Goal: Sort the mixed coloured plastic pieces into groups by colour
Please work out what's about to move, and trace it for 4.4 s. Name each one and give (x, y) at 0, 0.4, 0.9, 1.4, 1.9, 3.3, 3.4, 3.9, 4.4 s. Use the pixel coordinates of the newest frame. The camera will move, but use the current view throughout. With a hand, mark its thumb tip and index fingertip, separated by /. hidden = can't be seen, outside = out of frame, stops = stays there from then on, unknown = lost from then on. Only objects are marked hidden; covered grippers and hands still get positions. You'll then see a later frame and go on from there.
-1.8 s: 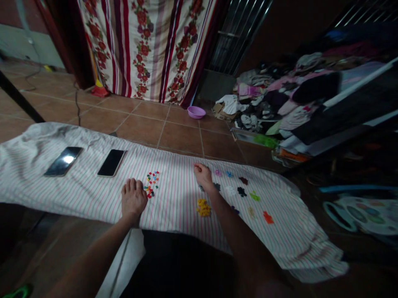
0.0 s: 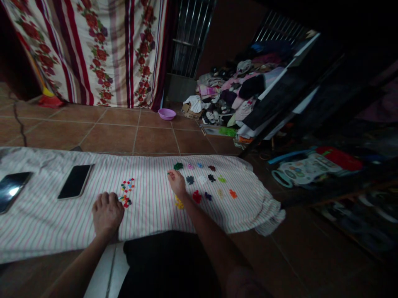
small coloured plastic piece: (169, 173) (183, 167) (180, 167) (178, 168) hidden hidden hidden hidden hidden
small black plastic piece: hidden hidden hidden hidden (130, 198) (182, 186) (190, 184) (216, 179) (213, 177)
right hand: (169, 175)/(167, 173) (185, 171)/(182, 169) (182, 170)/(181, 170) (180, 169)/(177, 169) (133, 203)/(130, 200) (184, 189)/(181, 187) unknown

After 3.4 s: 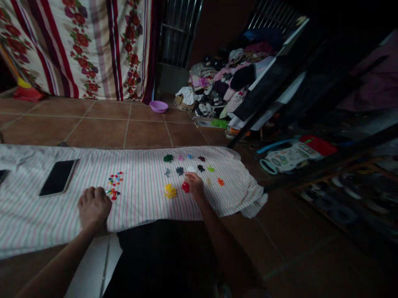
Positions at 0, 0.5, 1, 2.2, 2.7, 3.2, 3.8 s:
small black plastic piece: (180, 175) (206, 169) (203, 167) (203, 166) (203, 166) hidden hidden

